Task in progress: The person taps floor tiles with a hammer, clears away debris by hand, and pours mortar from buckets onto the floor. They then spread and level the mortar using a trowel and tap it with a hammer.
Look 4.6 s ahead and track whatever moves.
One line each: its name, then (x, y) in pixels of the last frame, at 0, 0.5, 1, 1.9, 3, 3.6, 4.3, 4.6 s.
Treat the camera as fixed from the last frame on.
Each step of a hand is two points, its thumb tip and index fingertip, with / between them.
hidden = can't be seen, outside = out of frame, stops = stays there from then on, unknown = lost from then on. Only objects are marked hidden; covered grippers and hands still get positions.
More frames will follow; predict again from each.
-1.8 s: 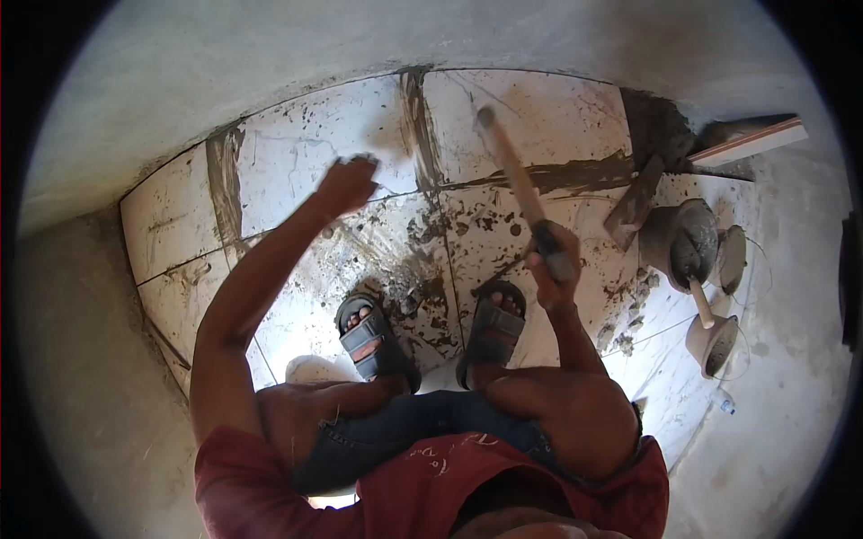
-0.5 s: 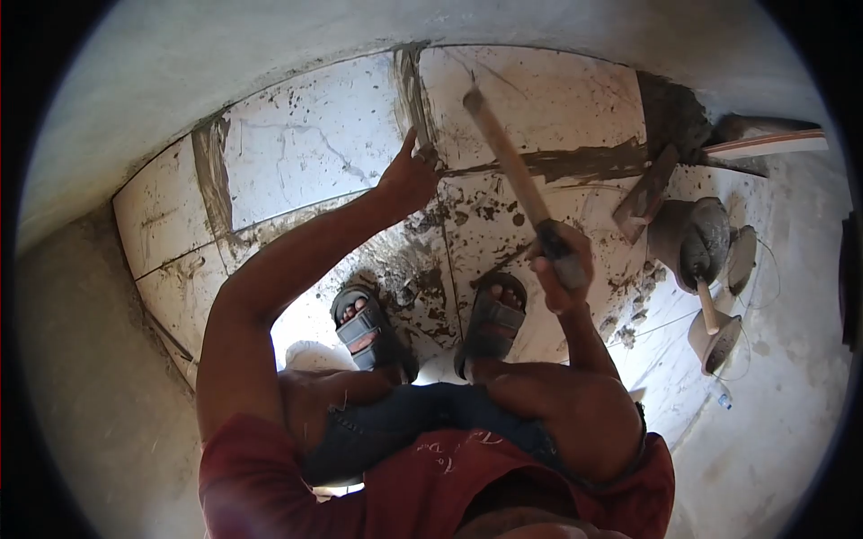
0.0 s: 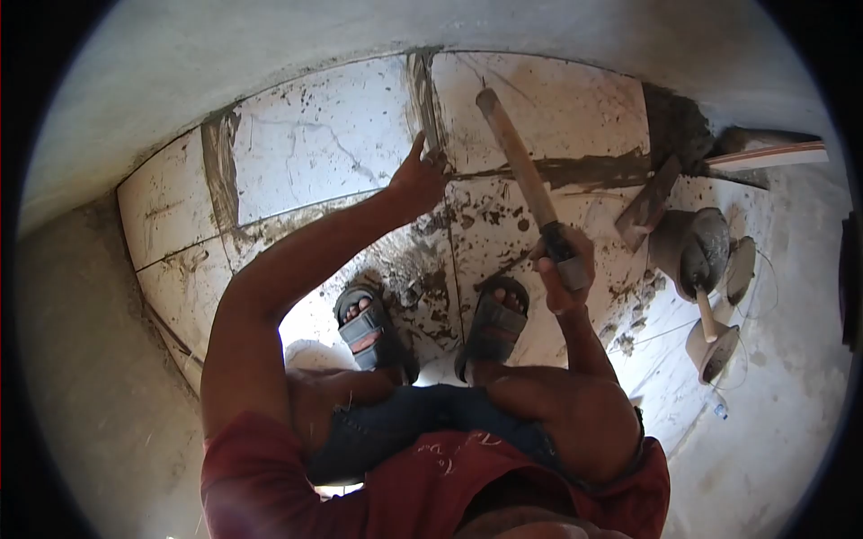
hammer with wooden handle: (533, 186) (525, 189) (540, 167) (542, 172) (530, 183) (531, 178) (511, 193) (539, 213)
left hand: (434, 192)/(449, 175) (435, 193)/(448, 174) (437, 191)/(444, 172) (434, 188)/(450, 168) (347, 178)/(350, 145) (328, 185)/(331, 146) (337, 188)/(328, 148) (403, 251)/(416, 212)
right hand: (547, 256)/(559, 225) (535, 257)/(545, 222) (548, 226)/(557, 194) (554, 209)/(558, 181) (540, 230)/(550, 199) (539, 233)/(554, 202) (525, 241)/(538, 208) (542, 264)/(558, 235)

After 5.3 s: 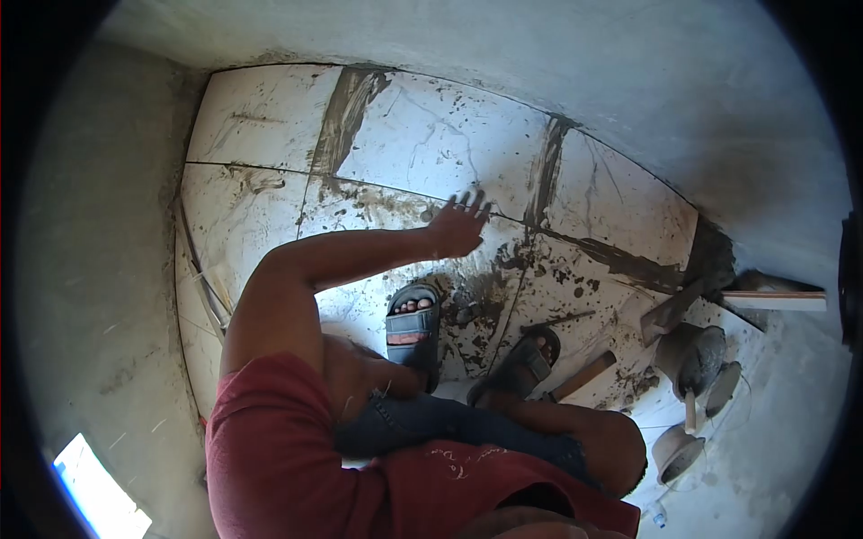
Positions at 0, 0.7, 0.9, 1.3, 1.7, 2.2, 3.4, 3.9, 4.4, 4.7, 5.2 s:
hammer with wooden handle: (598, 392) (584, 456) stops
left hand: (481, 235)/(488, 199) (476, 297)/(483, 287) (468, 310)/(473, 298) (479, 297)/(481, 288) (498, 304)/(507, 296) (487, 318)/(506, 308) (577, 306)/(585, 290) (622, 280)/(604, 251) (746, 428)/(733, 388) unknown

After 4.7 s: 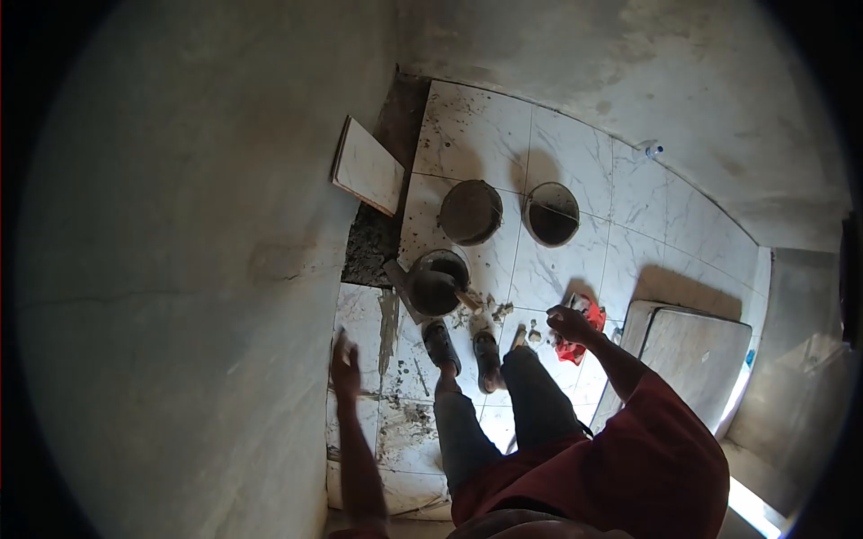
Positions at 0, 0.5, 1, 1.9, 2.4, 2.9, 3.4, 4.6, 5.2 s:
cut white tiles with brown backs: (368, 167) (368, 167) (363, 171) (371, 170) (406, 174) (407, 174) (418, 186) (519, 83) (518, 84)
left hand: (354, 342)/(343, 328) (155, 107)/(146, 72) (175, 89)/(150, 71) (162, 105)/(142, 83) (167, 102)/(146, 79) (170, 91)/(151, 71) (177, 95)/(167, 61) (166, 95)/(146, 76) (164, 102)/(137, 90)
right hand: (548, 317)/(549, 309) (463, 182)/(453, 179) (350, 146)/(338, 144) (346, 152)/(352, 146) (396, 149)/(401, 129) (402, 146)/(403, 129) (419, 155)/(429, 149) (530, 54)/(524, 49) (533, 47)/(526, 41)

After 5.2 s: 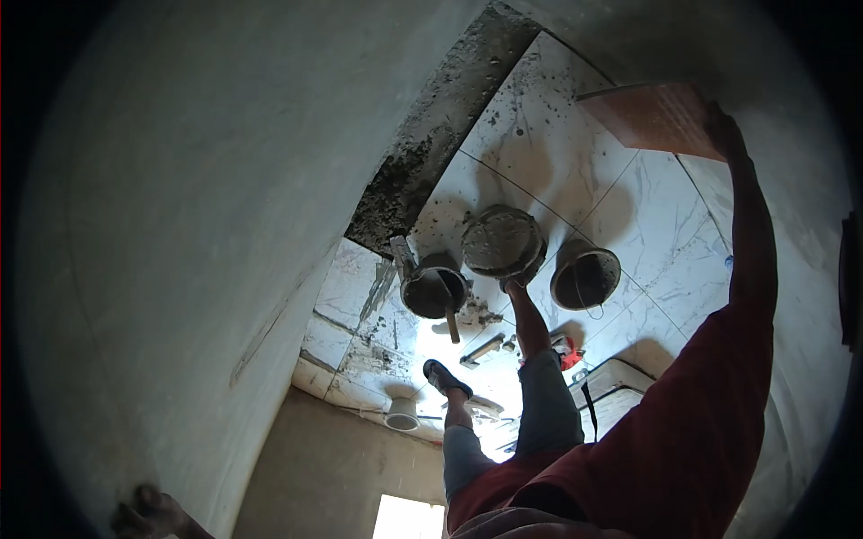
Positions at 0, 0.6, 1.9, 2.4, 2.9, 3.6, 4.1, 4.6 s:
small grey bucket with wire handle: (585, 275) (585, 275) (585, 275) (585, 275) (580, 276) (636, 256) (628, 269) (628, 269)
right hand: (709, 117)/(707, 99) (716, 106)/(717, 91) (516, 272)/(524, 246) unknown

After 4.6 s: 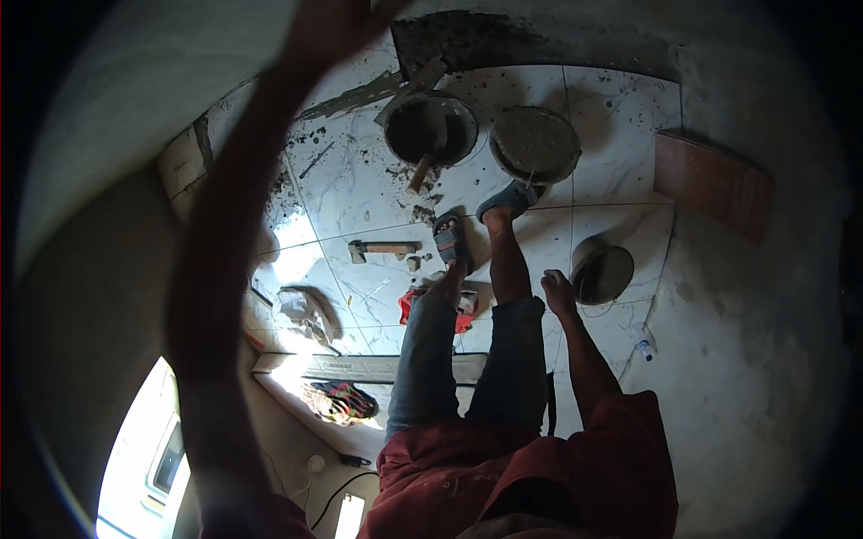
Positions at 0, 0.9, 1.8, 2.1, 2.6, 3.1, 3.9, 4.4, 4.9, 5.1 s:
grey mortar bucket with wire handle: (535, 144) (541, 138) (576, 87) (560, 67) (552, 48) (581, 57) (546, 50) (581, 54) (638, 55) (646, 61)
left hand: (374, 119)/(391, 112) (529, 221)/(530, 219) (530, 177)/(536, 180) (526, 164)/(532, 168) (518, 104)/(524, 108) (540, 57)/(542, 61) (518, 64)/(527, 64) (553, 74)/(564, 76) (609, 67)/(624, 72) (612, 72)/(626, 80)
right hand: (543, 273)/(547, 267) (545, 149)/(551, 142) (575, 43)/(585, 41) (563, 20)/(576, 19) (563, 28)/(565, 17) (615, 44)/(621, 42) (558, 16)/(564, 16) (592, 22)/(603, 19) (650, 20)/(658, 21) (672, 38)/(679, 43)

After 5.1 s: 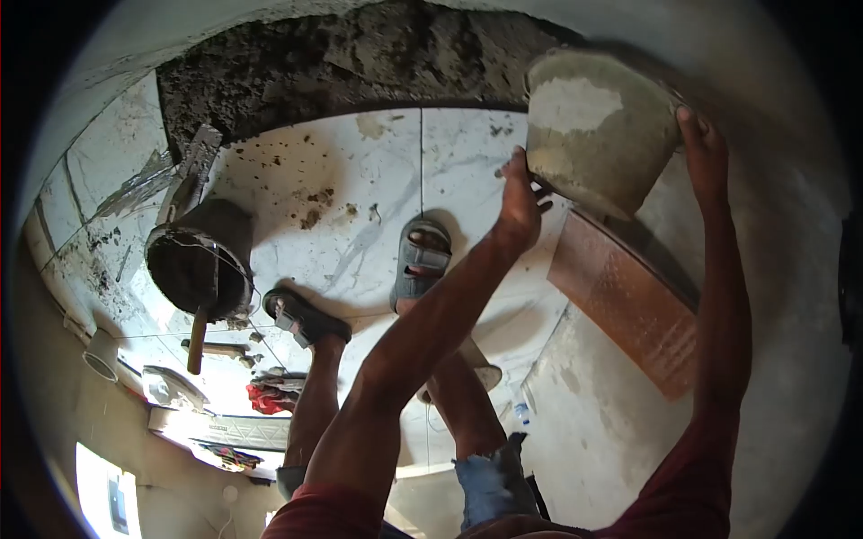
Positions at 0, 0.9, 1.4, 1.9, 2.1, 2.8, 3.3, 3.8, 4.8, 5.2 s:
grey mortar bucket with wire handle: (599, 131) (420, 182) (305, 151) (318, 91) (279, 184) (515, 301) (520, 337) stops
black bucket with trowel: (200, 264) (200, 264) (200, 264) (200, 264) (200, 264) (200, 264) (200, 264) (199, 268) (474, 278) (480, 280)
left hand: (515, 147)/(541, 153) (283, 231)/(330, 190) (183, 297)/(173, 269) (189, 207)/(239, 167) (212, 268)/(251, 231) (231, 418)/(237, 402) (214, 422)/(216, 407) (161, 367)/(166, 345) (387, 288)/(415, 284) (377, 315)/(388, 293)
right hand: (683, 112)/(684, 113) (525, 236)/(534, 219) (424, 151)/(428, 132) (350, 147)/(373, 124) (292, 336)/(293, 299) (546, 365)/(548, 357) (463, 366)/(470, 352) (227, 287)/(250, 255) (548, 269)/(545, 260) (545, 216)/(565, 193)

